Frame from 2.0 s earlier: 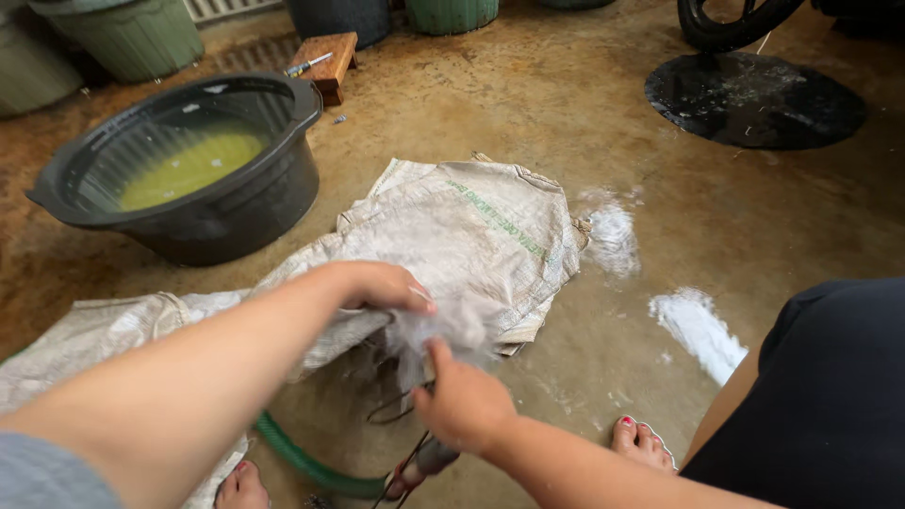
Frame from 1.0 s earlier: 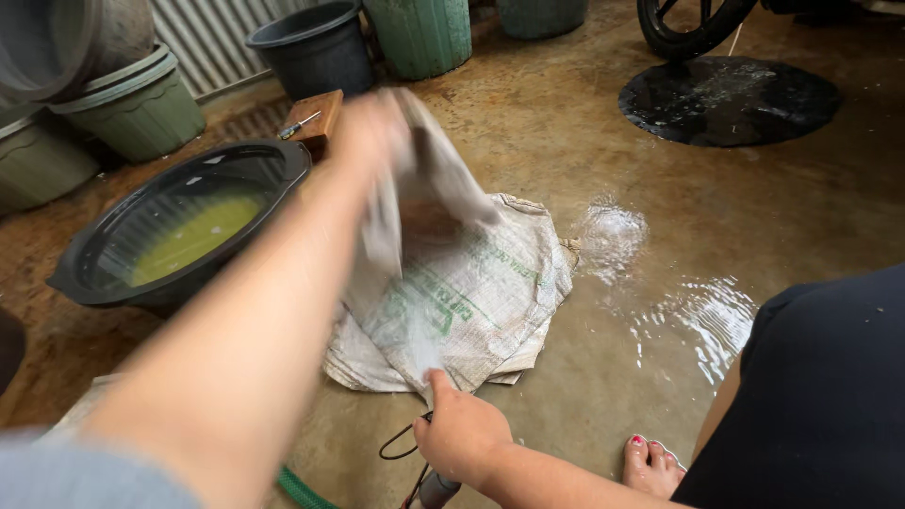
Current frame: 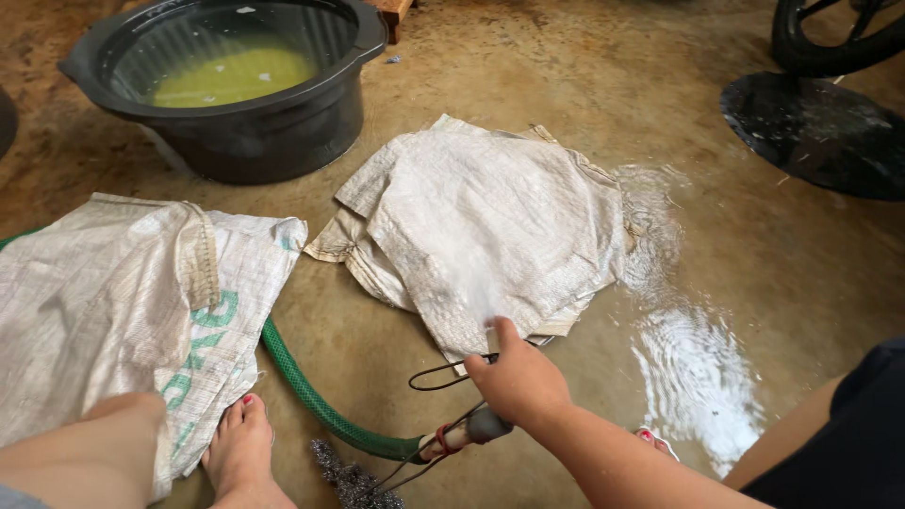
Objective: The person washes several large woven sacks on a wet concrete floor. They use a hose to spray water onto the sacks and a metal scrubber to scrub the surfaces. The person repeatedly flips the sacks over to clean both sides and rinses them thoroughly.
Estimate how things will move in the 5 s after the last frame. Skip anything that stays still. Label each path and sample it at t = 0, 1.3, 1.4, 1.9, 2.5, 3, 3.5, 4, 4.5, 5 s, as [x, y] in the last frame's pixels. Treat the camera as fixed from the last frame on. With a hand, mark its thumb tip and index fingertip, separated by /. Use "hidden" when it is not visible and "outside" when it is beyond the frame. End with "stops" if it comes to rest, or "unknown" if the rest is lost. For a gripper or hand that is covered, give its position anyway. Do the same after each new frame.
green hose with spray nozzle: [460, 436] [497, 412] [497, 414] [476, 420] [482, 414] [479, 425] [469, 413] [463, 416] [468, 418] [467, 422]
brown-stained woven sack: [96, 304] [447, 230] [450, 230] [477, 245] [415, 8] [581, 172] stops
white sack printed DW AF 99 25KG: [226, 311] [226, 311] [226, 311] [226, 311] [226, 311] [226, 311] [226, 311] [226, 311] [163, 270] [395, 187]
left hand: [248, 411]/[237, 409] [467, 353]/[463, 337] [472, 335]/[475, 323] [480, 233]/[482, 227] outside [382, 332]/[387, 306] [263, 367]/[216, 349] [276, 334]/[285, 319] [205, 273]/[201, 271] [500, 125]/[511, 116]
right hand: [473, 360]/[495, 322] [489, 355]/[503, 327] [489, 354]/[503, 324] [484, 346]/[510, 308] [489, 346]/[514, 313] [488, 354]/[516, 321] [481, 342]/[506, 309] [477, 343]/[499, 309] stops

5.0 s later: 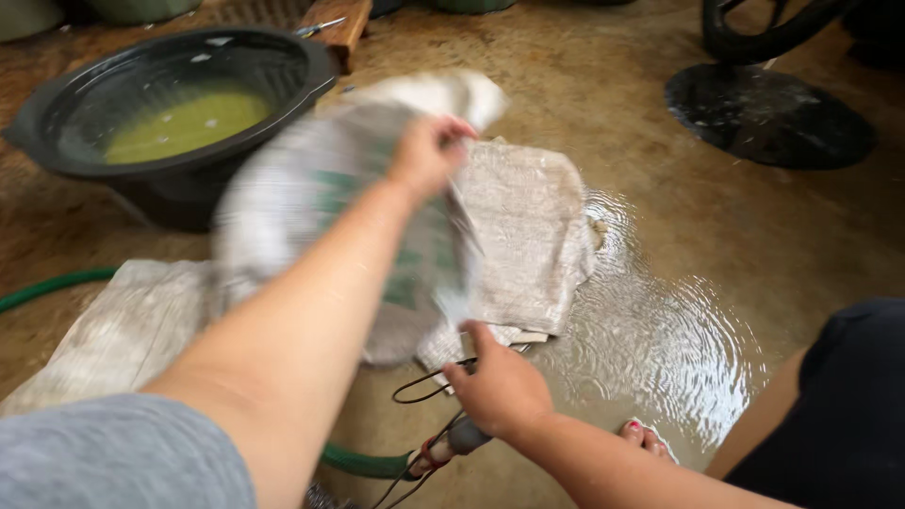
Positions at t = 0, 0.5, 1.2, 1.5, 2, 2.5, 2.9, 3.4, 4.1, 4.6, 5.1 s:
green hose with spray nozzle: [447, 447] [450, 439] [463, 430] [450, 430] [452, 414] [450, 416] [454, 416] [452, 423] [449, 431] [462, 427] [466, 425]
white sack printed DW AF 99 25KG: [353, 219] [399, 268] [363, 93] [464, 237] [436, 243] stops
white sack with small green text: [127, 332] [127, 332] [127, 332] [127, 332] [127, 332] [127, 332] [127, 332] [110, 340] [331, 268] [459, 263] [435, 8]
left hand: [452, 149]/[461, 140] [389, 275]/[387, 228] outside [461, 306]/[481, 298] [216, 423]/[194, 406] [217, 412]/[179, 415] [230, 433]/[221, 433] [220, 417]/[185, 411] [400, 251]/[389, 258] [474, 165]/[460, 189] outside
right hand: [449, 369]/[471, 328] [446, 366]/[461, 326] [459, 365]/[473, 329] [458, 356]/[480, 323] [464, 345]/[489, 322] [459, 347]/[484, 327] [463, 347]/[487, 326] [462, 353]/[485, 331] [448, 353]/[467, 316] [461, 353]/[476, 314] [469, 350]/[483, 312]

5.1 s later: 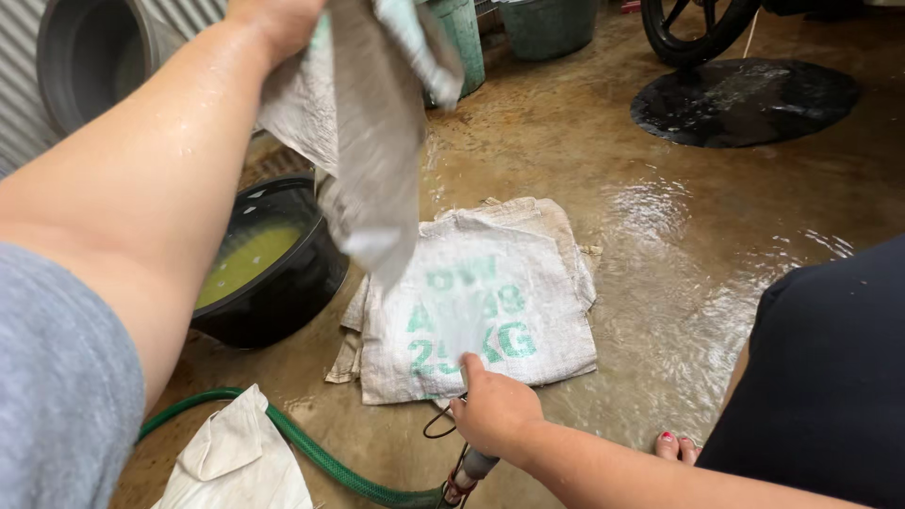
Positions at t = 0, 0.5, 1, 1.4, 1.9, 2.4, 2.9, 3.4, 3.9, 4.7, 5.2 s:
green hose with spray nozzle: [464, 478] [462, 473] [475, 452] [490, 433] [485, 439] [474, 447] [457, 463] [460, 455] [458, 456] stops
white sack with small green text: [361, 127] [497, 293] [497, 293] [513, 267] [492, 260] [480, 254] [401, 310] stops
cream sack with green logo: [233, 460] [233, 460] [233, 460] [233, 460] [233, 460] [233, 460] [233, 460] [233, 460] [149, 458] [314, 204] [401, 338]
left hand: [332, 6]/[331, 12] [420, 419]/[421, 385] [465, 323]/[467, 314] [515, 263]/[515, 261] [431, 318]/[397, 310] [397, 240]/[393, 219] [314, 435]/[284, 450] [298, 490]/[256, 486] [298, 492]/[293, 494] [130, 87]/[165, 85] [198, 299]/[210, 290]
right hand: [455, 404]/[468, 364] [462, 399]/[483, 363] [473, 390]/[494, 361] [477, 380]/[496, 353] [476, 381]/[496, 353] [470, 384]/[491, 357] [460, 391]/[481, 361] [458, 388]/[476, 358] [456, 389]/[475, 358] stops

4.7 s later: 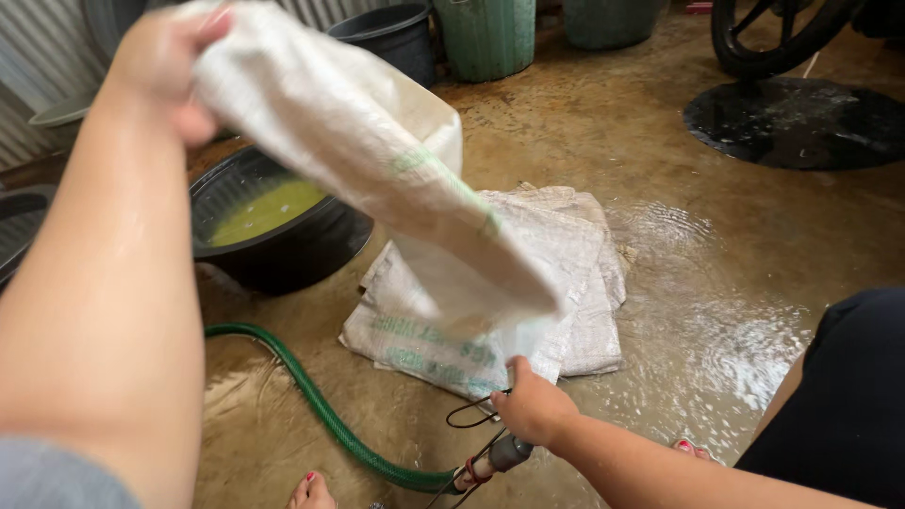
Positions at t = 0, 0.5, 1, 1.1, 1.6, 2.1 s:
green hose with spray nozzle: [486, 464] [487, 461] [481, 465] [483, 463] [500, 452] [504, 441]
cream sack with green logo: [389, 177] [446, 327] [403, 184] [427, 182] [533, 259] [527, 261]
left hand: [232, 21]/[263, 25] [251, 256]/[262, 249] [420, 73]/[418, 74] [530, 85]/[523, 79] [502, 270]/[515, 245] [463, 282]/[441, 245]

